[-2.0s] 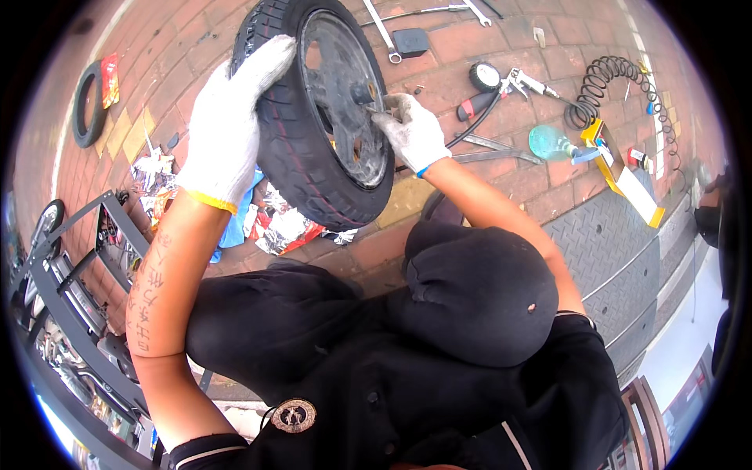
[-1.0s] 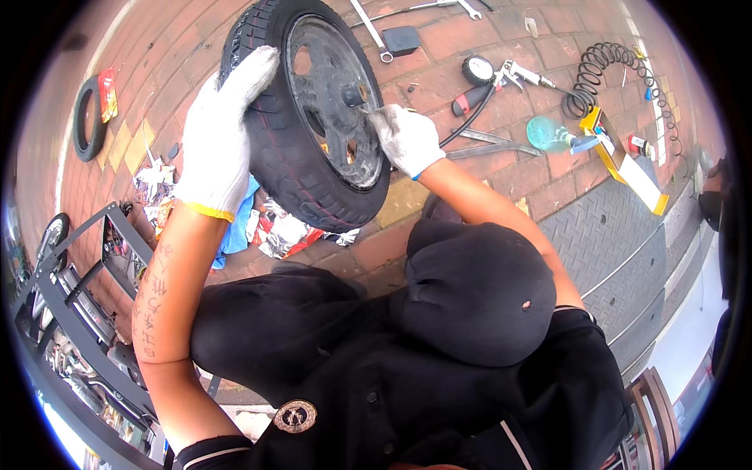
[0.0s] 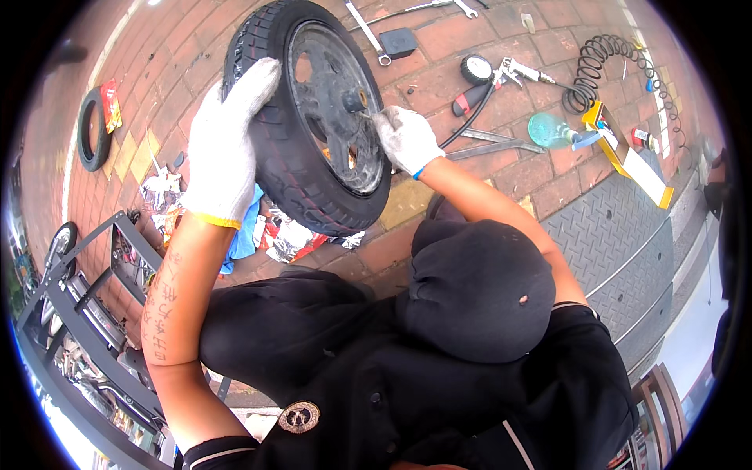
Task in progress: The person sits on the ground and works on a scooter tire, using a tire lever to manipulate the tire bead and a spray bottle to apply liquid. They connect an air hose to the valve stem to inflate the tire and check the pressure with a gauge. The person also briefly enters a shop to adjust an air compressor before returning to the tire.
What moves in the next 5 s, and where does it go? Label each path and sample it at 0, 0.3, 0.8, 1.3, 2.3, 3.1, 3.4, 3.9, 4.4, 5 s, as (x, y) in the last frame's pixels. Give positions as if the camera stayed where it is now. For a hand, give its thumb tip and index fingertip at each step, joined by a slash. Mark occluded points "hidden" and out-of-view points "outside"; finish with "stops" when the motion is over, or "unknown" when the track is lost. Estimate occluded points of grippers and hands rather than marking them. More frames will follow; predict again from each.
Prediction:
scooter wheel with black tire: (310, 115) (308, 115) (307, 116) (309, 113) (307, 116) (314, 130) (315, 133) (313, 152) (311, 132) (300, 130)
tire inflator gun with gauge and black hose: (495, 78) (495, 78) (495, 78) (495, 78) (497, 80) (504, 83) (510, 78) (517, 73) (510, 69) (508, 68)
small metal valve core tool: (369, 115) (369, 116) (368, 118) (367, 116) (441, 102) stops
left hand: (255, 76)/(266, 66) (254, 75)/(267, 66) (249, 81)/(260, 67) (252, 79)/(263, 66) (218, 75)/(235, 60) (256, 147)/(272, 130) (235, 189)/(248, 142) (245, 204)/(242, 172) (350, 124)/(359, 95) (257, 207)/(261, 184)
right hand: (373, 116)/(376, 124) (371, 120)/(382, 117) (370, 125)/(382, 119) (367, 124)/(381, 127) (404, 186)/(402, 174) (388, 134)/(387, 147) (398, 154)/(390, 160) (381, 117)/(383, 123) (382, 125)/(384, 127) (380, 133)/(379, 133)

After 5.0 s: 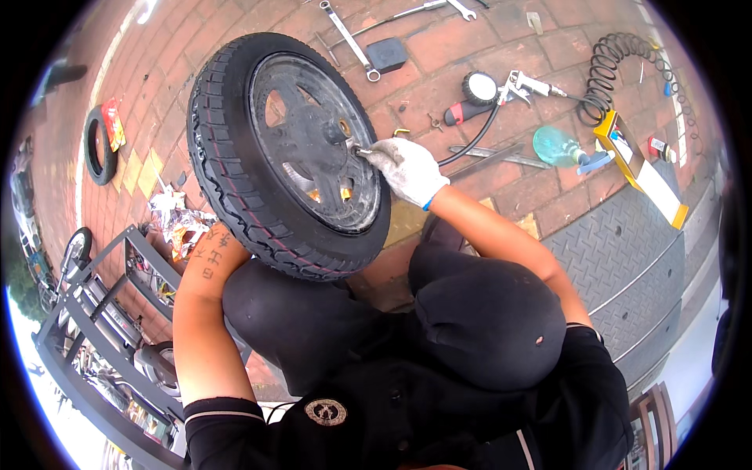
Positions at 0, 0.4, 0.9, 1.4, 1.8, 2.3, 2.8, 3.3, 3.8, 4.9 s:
scooter wheel with black tire: (291, 155) (306, 169) (297, 173) (294, 167) (290, 171) (287, 179) (292, 179) (290, 179) hidden hidden
tire inflator gun with gauge and black hose: (499, 96) (506, 93) (514, 96) (519, 97) (527, 95) (506, 89) stops
left hand: (254, 234)/(256, 211) (249, 242)/(251, 222) (242, 251)/(244, 234) (237, 250)/(238, 234) (236, 250)/(238, 237) (234, 256)/(235, 245) (238, 254)/(239, 245) (241, 250)/(241, 241) unknown
right hand: (371, 157)/(372, 154) (379, 159)/(380, 158) (372, 164)/(380, 162) (370, 165)/(379, 161) (366, 168)/(376, 166) (515, 92)/(522, 71) (539, 86)/(533, 77) stops

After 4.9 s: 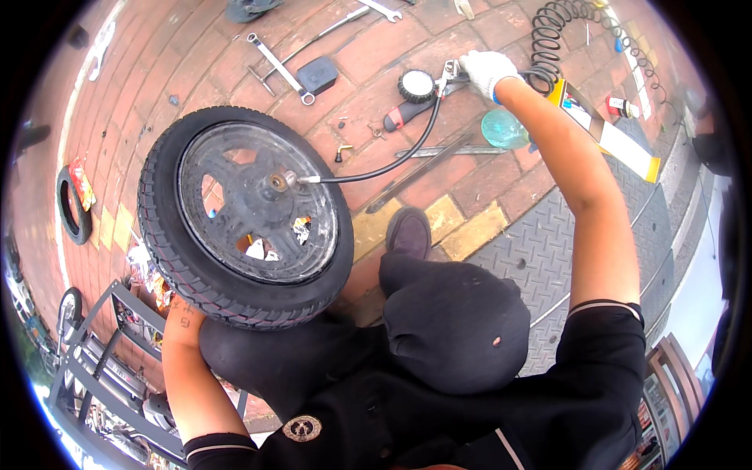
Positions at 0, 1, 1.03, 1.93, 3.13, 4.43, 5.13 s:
scooter wheel with black tire: hidden hidden hidden (247, 216) (237, 221) (238, 221) (231, 225)

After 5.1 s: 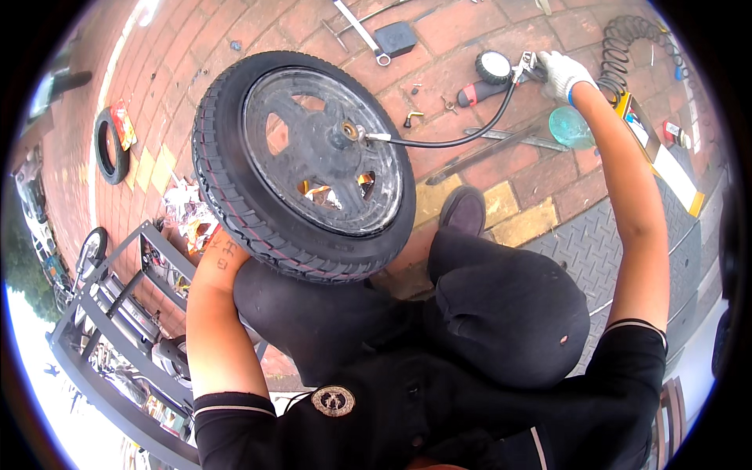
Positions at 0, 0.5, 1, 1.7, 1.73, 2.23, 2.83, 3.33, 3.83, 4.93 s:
scooter wheel with black tire: (304, 164) (307, 164) (282, 166) (275, 176) (275, 174) (320, 172) (320, 172) (320, 172) hidden hidden
tire inflator gun with gauge and black hose: (517, 74) (519, 79) (520, 76) (501, 76) (500, 74) (480, 81) (480, 81) (480, 81) hidden hidden
left hand: (263, 223)/(258, 205) (252, 206)/(252, 189) (207, 155)/(221, 140) (216, 170)/(222, 164) (220, 170)/(226, 165) (252, 192)/(249, 187) (217, 341)/(224, 343) unknown
right hand: (548, 75)/(544, 57) (386, 150)/(382, 131) (392, 145)/(390, 133) (382, 150)/(381, 136) (386, 152)/(383, 139) (462, 211)/(468, 188) (513, 442)/(509, 427) (599, 459)/(593, 445) (582, 464)/(576, 456) outside

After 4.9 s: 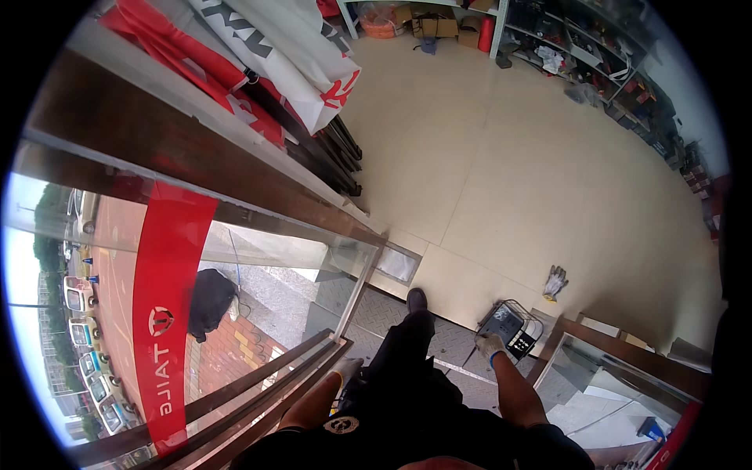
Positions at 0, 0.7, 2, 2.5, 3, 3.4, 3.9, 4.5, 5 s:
red and white cardboard box: hidden hidden (210, 134) (223, 113) (278, 41) (263, 43) (237, 63) stops
left hand: (361, 371)/(362, 366) (413, 180)/(414, 183) (214, 86)/(204, 96) (222, 77)/(223, 79) (264, 23)/(262, 24) (254, 24)/(253, 24) (251, 102)/(249, 111) (263, 117)/(267, 117) (269, 114)/(273, 114)
right hand: (475, 334)/(474, 337) (551, 152)/(554, 151) (337, 10)/(339, 10) (273, 32)/(278, 36) (262, 26)/(269, 30) (267, 25)/(267, 29) (256, 61)/(257, 65) (237, 121)/(239, 123) (239, 125)/(241, 127)

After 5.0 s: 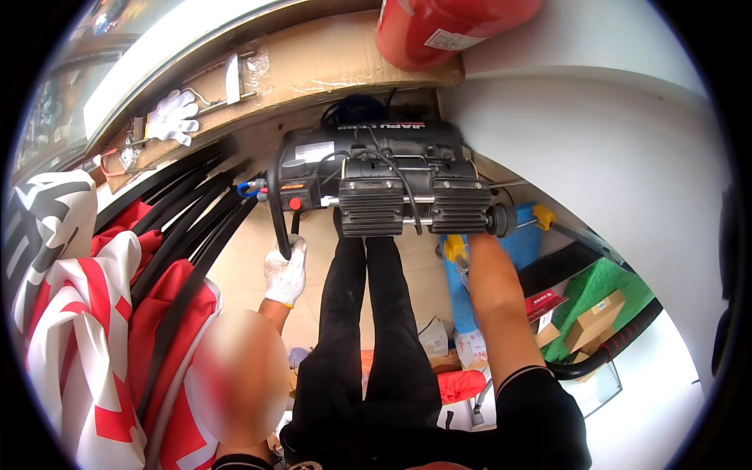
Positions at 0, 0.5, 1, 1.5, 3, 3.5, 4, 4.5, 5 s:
black air compressor: (382, 182) (382, 186) (388, 195) (393, 191) (392, 194) (391, 193) (360, 166) (338, 156) (335, 151)
blue air hose: (247, 189) (247, 189) (247, 189) (265, 171) (230, 173) (257, 168) stops
left hand: (301, 244)/(300, 244) (305, 250)/(305, 251) (280, 241)/(288, 241) (249, 177)/(251, 173) (212, 156)/(225, 159) (254, 151)/(252, 147) (295, 198)/(277, 183) (308, 209)/(294, 194) (307, 212)/(296, 202)
right hand: (474, 179)/(473, 176) (468, 184)/(467, 180) (468, 179)/(466, 176) (471, 176)/(468, 174) (474, 181)/(468, 179) (473, 192)/(467, 191) (360, 229)/(356, 228) unknown

